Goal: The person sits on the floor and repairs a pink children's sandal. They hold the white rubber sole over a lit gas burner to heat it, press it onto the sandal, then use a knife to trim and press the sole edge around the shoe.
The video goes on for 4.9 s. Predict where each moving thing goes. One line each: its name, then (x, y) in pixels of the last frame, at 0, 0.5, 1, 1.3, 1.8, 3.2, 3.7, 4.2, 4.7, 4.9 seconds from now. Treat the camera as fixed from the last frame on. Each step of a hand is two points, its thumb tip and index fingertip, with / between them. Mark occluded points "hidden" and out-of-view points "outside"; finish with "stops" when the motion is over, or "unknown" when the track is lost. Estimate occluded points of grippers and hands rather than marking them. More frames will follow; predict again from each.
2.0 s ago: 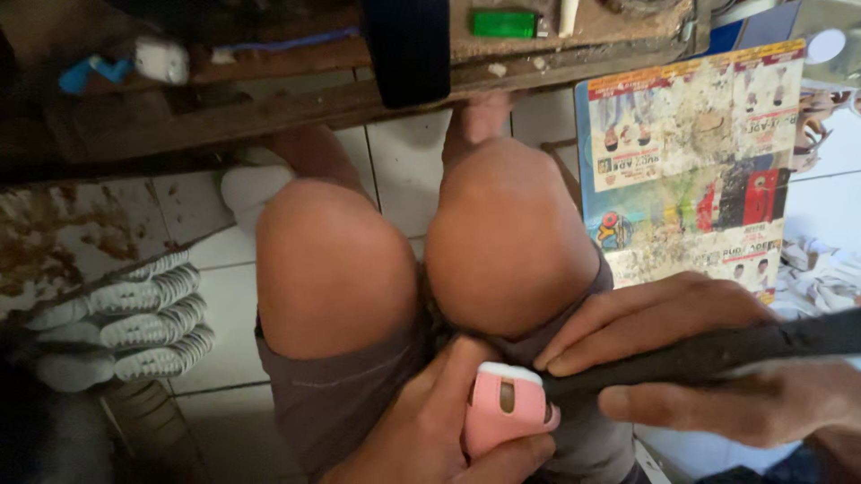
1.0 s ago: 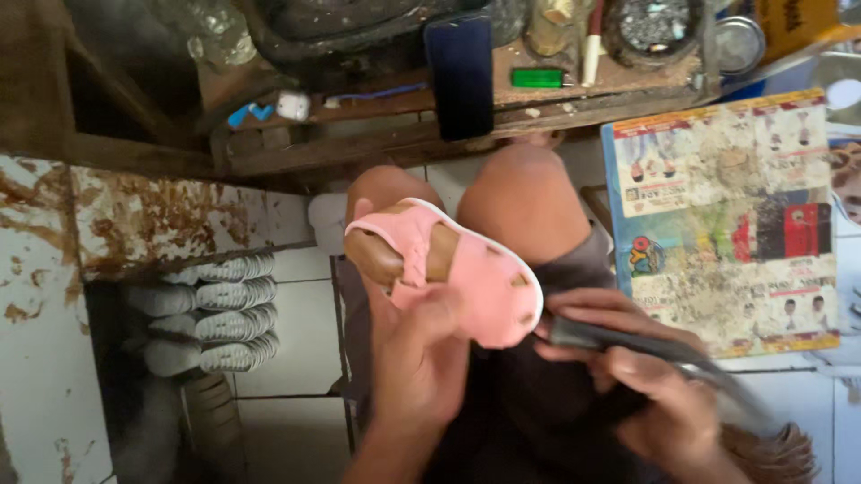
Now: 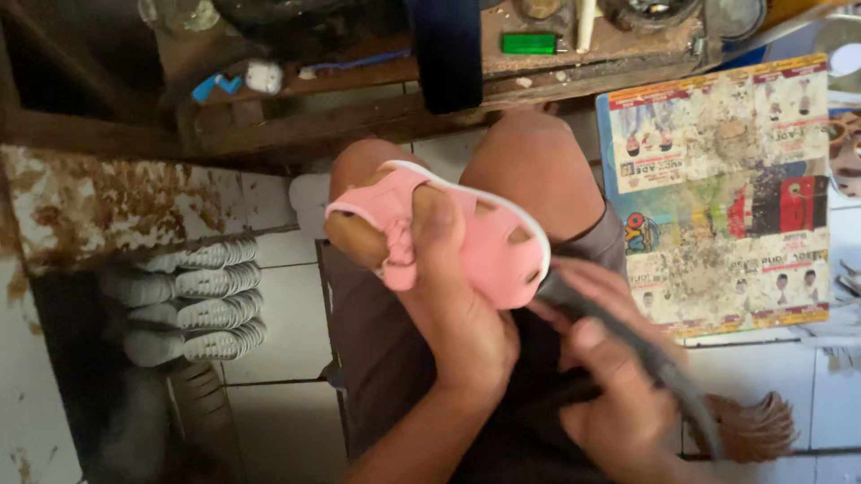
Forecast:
pink child's sandal with white sole: (439, 235) (424, 280) (453, 311) (446, 314) (453, 308) (472, 309) (540, 333) (573, 332) (572, 423) (575, 418)
black cobbler's hammer: (632, 343) (673, 346) (679, 332) (674, 345) (640, 321) (666, 320) (670, 236) (670, 250) stops
left hand: (437, 211)/(416, 199) (475, 304)/(471, 264) (451, 293)/(449, 245) (417, 304)/(429, 231) (457, 310)/(467, 247) (502, 332)/(503, 258) (592, 417)/(543, 271) (656, 427)/(561, 232) outside/(609, 365) outside/(593, 351)
right hand: (587, 329)/(562, 278) (589, 351)/(552, 315) (625, 366)/(576, 339) (598, 374)/(567, 347) (565, 347)/(536, 316) (592, 339)/(562, 299) (657, 232)/(677, 203) (579, 397)/(619, 316) (559, 459)/(563, 325) (556, 466)/(558, 328)

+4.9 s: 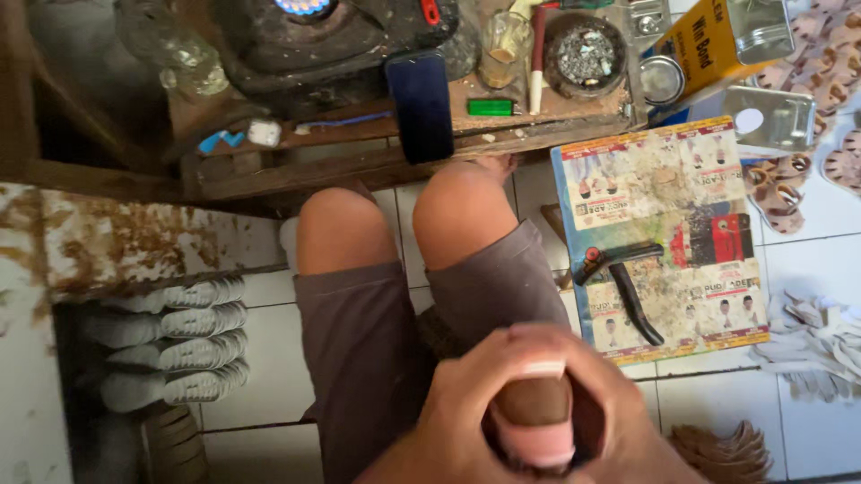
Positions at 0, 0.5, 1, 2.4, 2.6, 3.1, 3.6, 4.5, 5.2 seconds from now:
pink child's sandal with white sole: (533, 414) (532, 253) (573, 256) (451, 349) (450, 344) (439, 335) (438, 321) (450, 336) (498, 387)
left hand: (566, 464)/(542, 351) (544, 255)/(543, 217) (588, 288)/(580, 212) (430, 380)/(405, 265) (429, 374)/(402, 263) (407, 359)/(401, 247) (393, 329)/(399, 245) (443, 366)/(399, 279) (507, 411)/(470, 363)
right hand: (522, 464)/(519, 340) (557, 309)/(583, 250) (578, 270)/(568, 207) (522, 367)/(484, 315) (521, 363)/(479, 317) (527, 356)/(478, 299) (530, 341)/(482, 286) (519, 396)/(500, 311) (534, 430)/(528, 344)

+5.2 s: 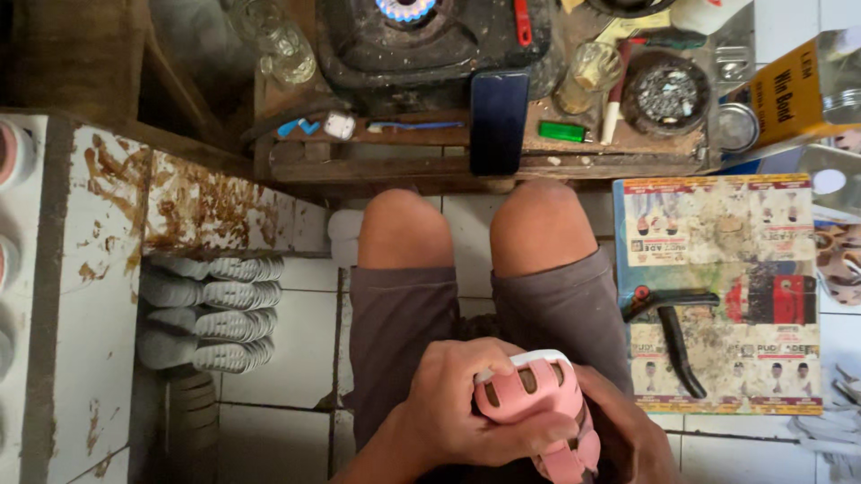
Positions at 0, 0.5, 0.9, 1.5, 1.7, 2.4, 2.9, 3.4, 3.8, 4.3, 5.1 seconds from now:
pink child's sandal with white sole: (541, 410) (535, 426) (537, 428) (537, 426) (536, 426) (564, 406) (590, 388) (579, 395) (576, 390) (726, 297) (750, 312)
left hand: (562, 435)/(526, 380) (542, 402)/(501, 381) (547, 422)/(504, 375) (549, 417)/(497, 371) (553, 415)/(504, 378) (604, 415)/(534, 335) (640, 395)/(586, 334) (617, 375)/(576, 338) (608, 363)/(559, 329) (555, 341)/(543, 284) (541, 331)/(543, 308)
right hand: (566, 461)/(568, 373) (564, 475)/(553, 384) (566, 473)/(560, 383) (567, 471)/(555, 384) (565, 460)/(557, 382) (573, 447)/(563, 376) (578, 430)/(563, 372) (580, 435)/(567, 384) (585, 428)/(573, 385) (785, 323)/(741, 310) (758, 314)/(754, 331)

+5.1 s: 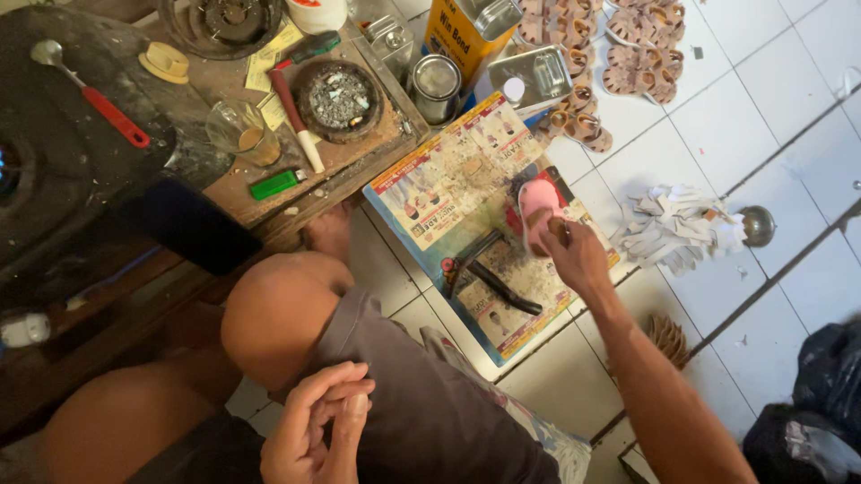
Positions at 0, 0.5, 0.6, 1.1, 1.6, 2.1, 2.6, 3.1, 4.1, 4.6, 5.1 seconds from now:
pink child's sandal with white sole: (540, 215) (413, 210) (385, 265) (405, 342) (422, 439) outside outside outside hidden hidden hidden
pink sandal upper on wooden last: hidden hidden hidden hidden hidden hidden hidden outside (323, 224) (330, 209) (270, 210)
left hand: (358, 395)/(350, 370) (340, 311)/(341, 273) (335, 296)/(357, 262) (414, 372)/(382, 321) outside/(365, 421) outside unknown
right hand: (537, 220)/(549, 229) (449, 264)/(399, 255) (435, 301)/(395, 310) (407, 331)/(376, 274) (422, 440)/(359, 389) outside outside/(213, 475) (238, 474)/(223, 470) (320, 199)/(269, 233) (347, 153)/(270, 179) (284, 147)/(214, 178)

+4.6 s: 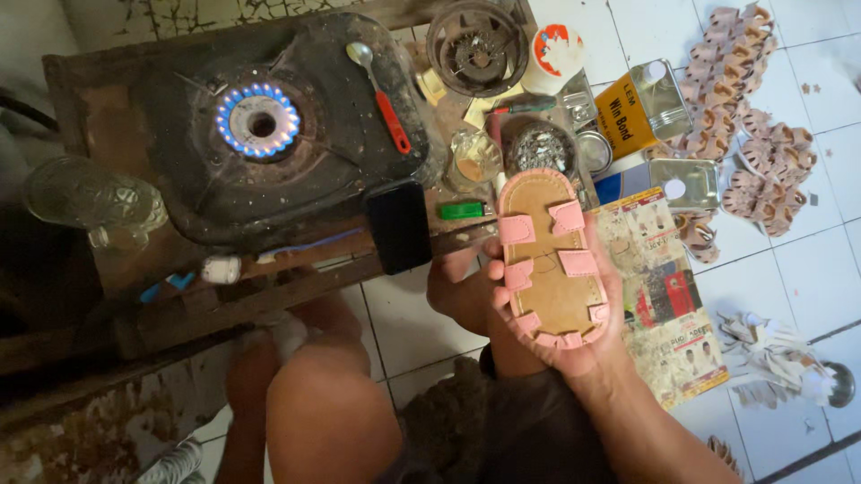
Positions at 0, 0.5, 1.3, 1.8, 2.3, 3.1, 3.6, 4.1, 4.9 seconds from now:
pink sandal upper on wooden last: (552, 259) (526, 249) (502, 254) (510, 262) (407, 162) (267, 116) (253, 121) (177, 87) (531, 444)
white rubber sole: hidden hidden (226, 88) (182, 66) (208, 134) (385, 336) (365, 333) (339, 318) (421, 465)
left hand: (307, 347)/(290, 335) (276, 386)/(269, 368) (260, 92)/outside (218, 110)/(140, 34) (234, 161)/(104, 79) (338, 312)/(380, 268) (301, 313)/(359, 266) (269, 315)/(308, 258) (349, 466)/(376, 380)
right hand: (596, 220)/(514, 218) (567, 203)/(488, 207) (542, 202)/(476, 193) (554, 208)/(480, 204) (409, 104)/(383, 114) (242, 116)/(268, 86) (219, 111)/(267, 105) (167, 73)/(200, 57) (549, 444)/(487, 370)

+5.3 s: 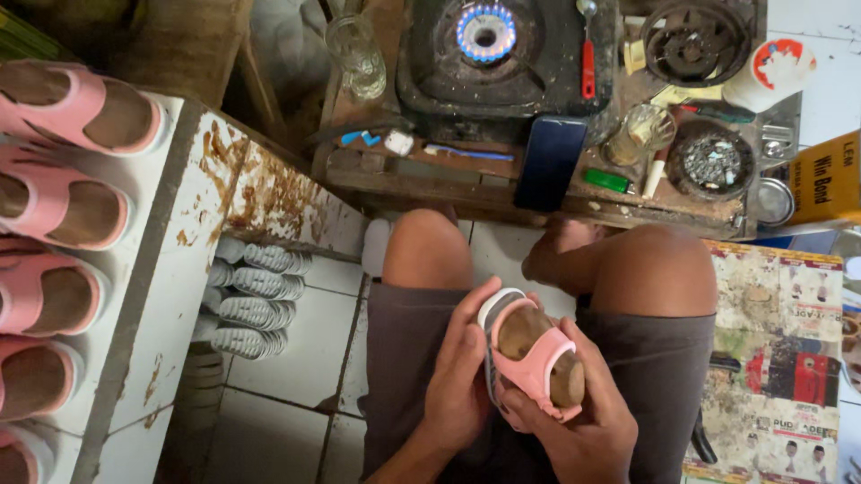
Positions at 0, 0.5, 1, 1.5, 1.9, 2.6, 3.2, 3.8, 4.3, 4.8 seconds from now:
pink sandal upper on wooden last: (535, 355) (534, 347) (530, 397) (523, 424) (516, 428) (519, 432) (537, 438) (547, 456) outside outside
white rubber sole: (495, 323) (498, 320) (505, 348) (500, 373) (494, 374) (494, 376) (500, 385) (518, 408) (582, 436) (548, 440)
left hand: (471, 326)/(498, 284) (477, 320)/(504, 284) (471, 366)/(504, 324) (460, 396)/(499, 350) (450, 398)/(492, 352) (449, 401)/(493, 358) (462, 415)/(495, 369) (486, 377)/(516, 347) outside/(577, 418) (509, 445)/(541, 439)
right hand: (509, 392)/(568, 325) (511, 384)/(562, 318) (495, 432)/(562, 363) (490, 456)/(557, 393) (486, 459)/(548, 397) (492, 462)/(550, 397) (528, 442)/(550, 387) (573, 472)/(570, 429) outside/(661, 431) outside/(592, 450)

